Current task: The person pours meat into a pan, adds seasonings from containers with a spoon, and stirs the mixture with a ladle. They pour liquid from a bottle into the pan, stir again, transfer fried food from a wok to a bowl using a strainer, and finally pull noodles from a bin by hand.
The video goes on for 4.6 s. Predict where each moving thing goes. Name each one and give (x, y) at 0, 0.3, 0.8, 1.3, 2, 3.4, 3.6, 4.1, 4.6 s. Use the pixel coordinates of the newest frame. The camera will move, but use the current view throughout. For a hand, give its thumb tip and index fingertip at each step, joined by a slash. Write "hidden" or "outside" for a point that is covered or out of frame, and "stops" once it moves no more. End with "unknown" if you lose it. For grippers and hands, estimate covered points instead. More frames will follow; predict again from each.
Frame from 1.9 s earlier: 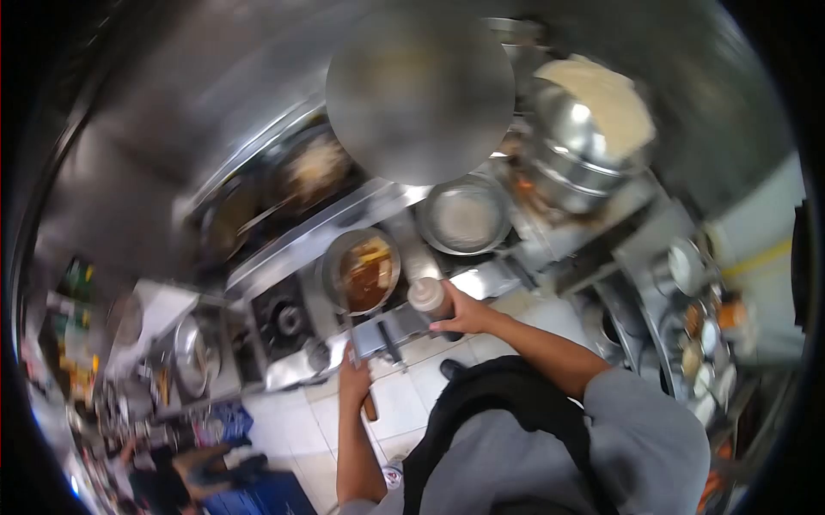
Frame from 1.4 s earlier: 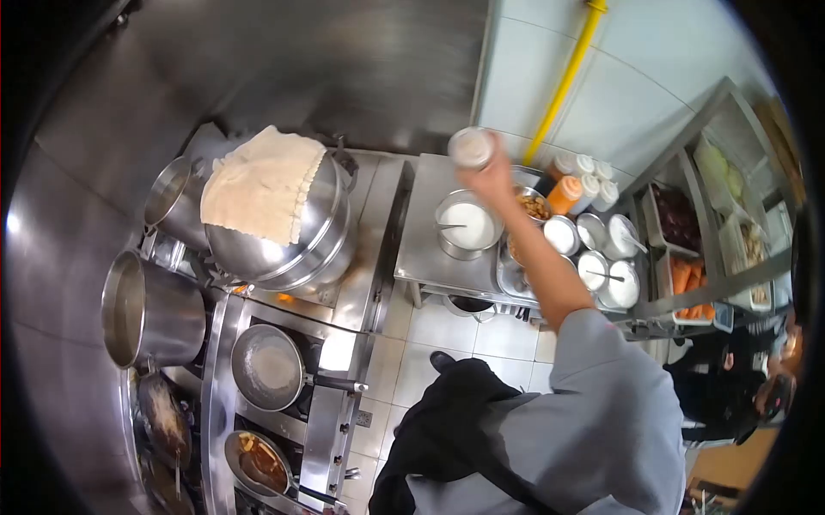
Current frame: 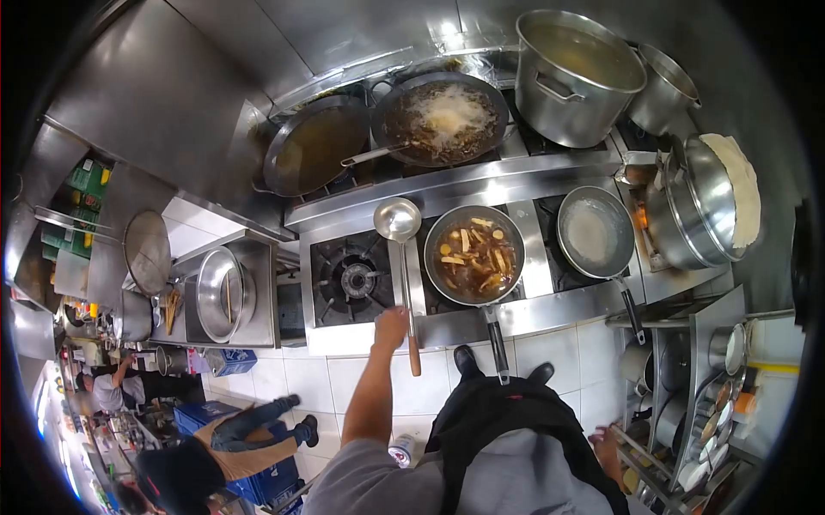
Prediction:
grey cloth: (401, 336) (387, 332) (387, 332) (387, 332) (341, 188) (397, 189) (391, 194) (383, 196) (358, 179)
wire mesh strainer with metal handle: (415, 142) (415, 142) (431, 135) (422, 140) (422, 140) (440, 132) (437, 132) (430, 132) (411, 91)
batch of golden fried cubes: (447, 116) (447, 116) (447, 116) (447, 116) (447, 116) (446, 123) (443, 121) (437, 120) (416, 79)
left hand: (406, 309)/(403, 308) (341, 164)/(350, 172) (362, 147)/(367, 153) (371, 252)/(368, 253) (328, 180)/(342, 173) (404, 185)/(400, 170) (400, 193)/(395, 174) (392, 196)/(386, 177) (366, 175)/(358, 153)
right hand: (591, 439)/(597, 429) (598, 453)/(599, 449) (551, 466)/(551, 465) (559, 461)/(558, 457) (575, 450)/(578, 445) (548, 465)/(548, 462) (546, 468)/(545, 465) (555, 461)/(555, 457) (551, 462)/(551, 459)

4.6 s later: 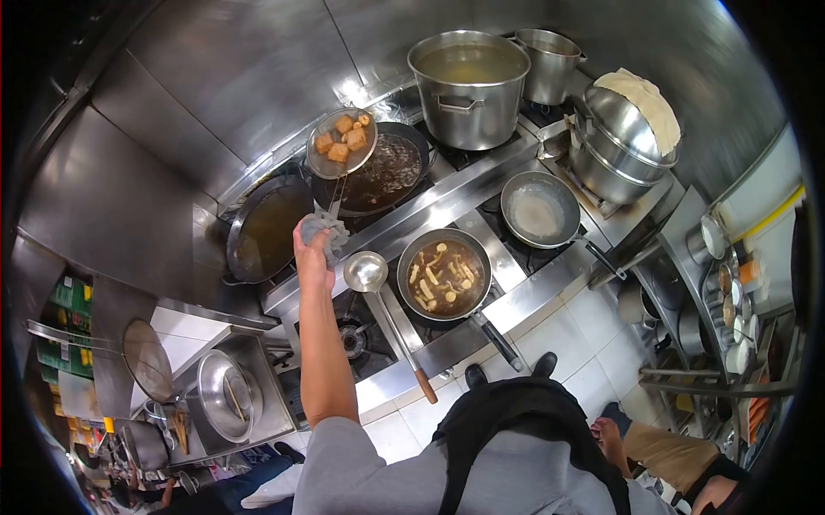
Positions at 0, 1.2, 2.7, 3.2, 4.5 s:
grey cloth: (324, 234) (333, 241) (236, 484) (239, 514) (233, 474)
wire mesh strainer with metal handle: (342, 149) (350, 174) (219, 434) (170, 492) (189, 440)
batch of golden fried cubes: (342, 139) (352, 162) (214, 428) (167, 488) (185, 436)
left hand: (328, 232)/(315, 216) (334, 233)/(326, 220) (249, 469)/(242, 461) (132, 479)/(128, 471) (156, 491)/(162, 488)
right hand: (600, 422)/(598, 420) (588, 432)/(586, 432) (450, 478)/(450, 471) (257, 485)/(254, 484) (247, 454)/(248, 456)

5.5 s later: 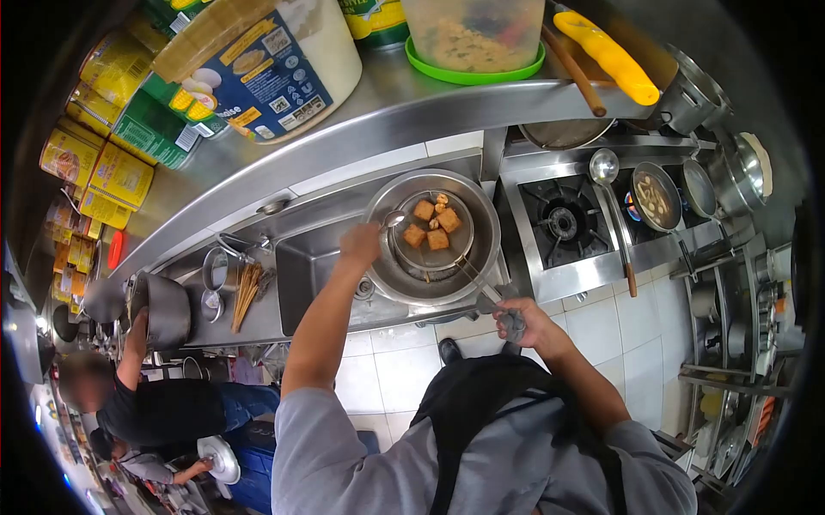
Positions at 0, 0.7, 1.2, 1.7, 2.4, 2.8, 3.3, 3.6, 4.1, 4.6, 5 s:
wire mesh strainer with metal handle: (434, 236) (437, 235) (454, 236) (455, 237) (457, 239) (455, 239) (455, 240) (453, 242) (458, 243) (464, 246) (466, 247)
batch of golden fried cubes: (432, 224) (433, 224) (451, 225) (453, 226) (453, 229) (454, 229) (453, 226) (451, 229) (456, 232) (463, 235) (463, 236)
metal spoon: (391, 221) (397, 236) (401, 248) (398, 248) (402, 239) (408, 247) (405, 232) (419, 238) (424, 243) hidden hidden
left hand: (377, 237)/(380, 229) (383, 236)/(387, 232) (390, 247)/(393, 246) (395, 249)/(392, 250) (395, 240)/(398, 239) (399, 246)/(402, 246) (389, 242)/(386, 239) (408, 249)/(408, 244) (417, 250)/(413, 247) stops

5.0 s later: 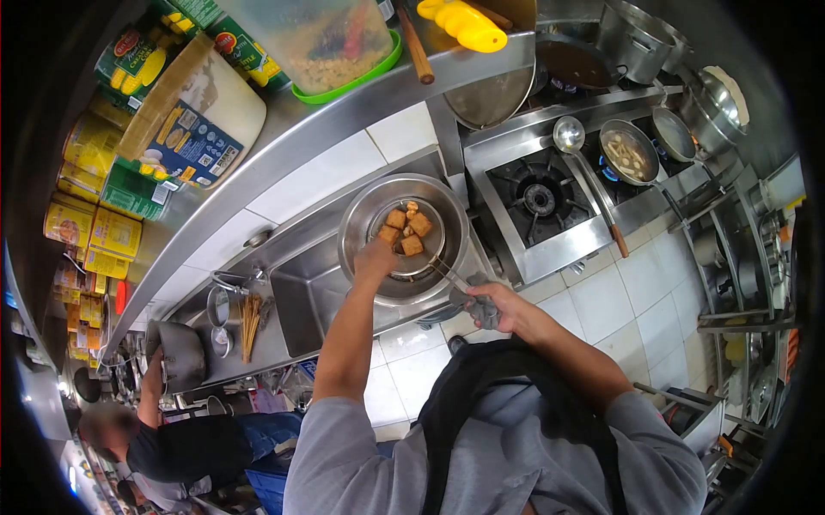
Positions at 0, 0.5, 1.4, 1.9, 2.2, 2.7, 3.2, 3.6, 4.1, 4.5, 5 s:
metal spoon: hidden hidden hidden (419, 240) (417, 245) (419, 248) (412, 229) (401, 219) (403, 226) stops
left hand: (393, 254)/(389, 254) (393, 262)/(393, 262) (389, 244)/(387, 246) (401, 262)/(405, 249) (403, 255)/(406, 246) (409, 250)/(408, 248) (391, 241)/(395, 235) (388, 227)/(392, 224) (394, 237)/(392, 234) (396, 235)/(397, 236) (393, 236)/(392, 231)

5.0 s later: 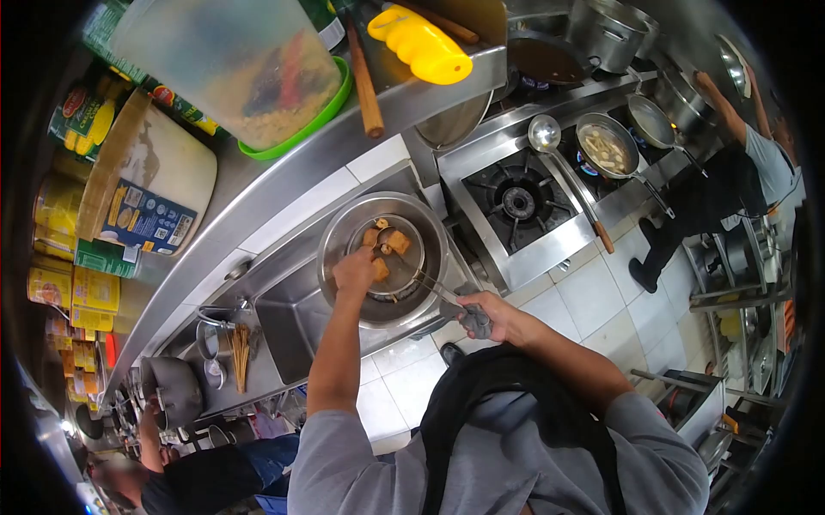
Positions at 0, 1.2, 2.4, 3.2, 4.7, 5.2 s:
metal spoon: (382, 250) (357, 230) (358, 250) (359, 223) hidden hidden
left hand: (372, 259)/(370, 254) (339, 248)/(336, 245) (350, 252)/(351, 249) (339, 244)/(340, 239) unknown

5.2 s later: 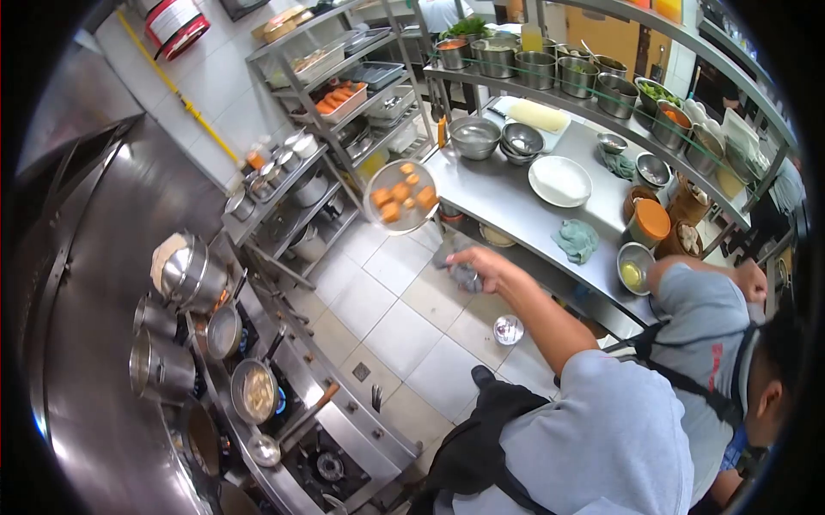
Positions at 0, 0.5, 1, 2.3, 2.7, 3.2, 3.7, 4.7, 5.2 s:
grey cloth: hidden (500, 156) (499, 157) (401, 506) (386, 469) (394, 426) (407, 286) (545, 233) (545, 233)
wire mesh strainer with metal handle: hidden (488, 110) (482, 110) outside outside outside outside hidden hidden
batch of golden fried cubes: hidden (492, 116) (475, 134) (475, 134) (475, 134) (475, 134) (475, 134) (475, 134) hidden

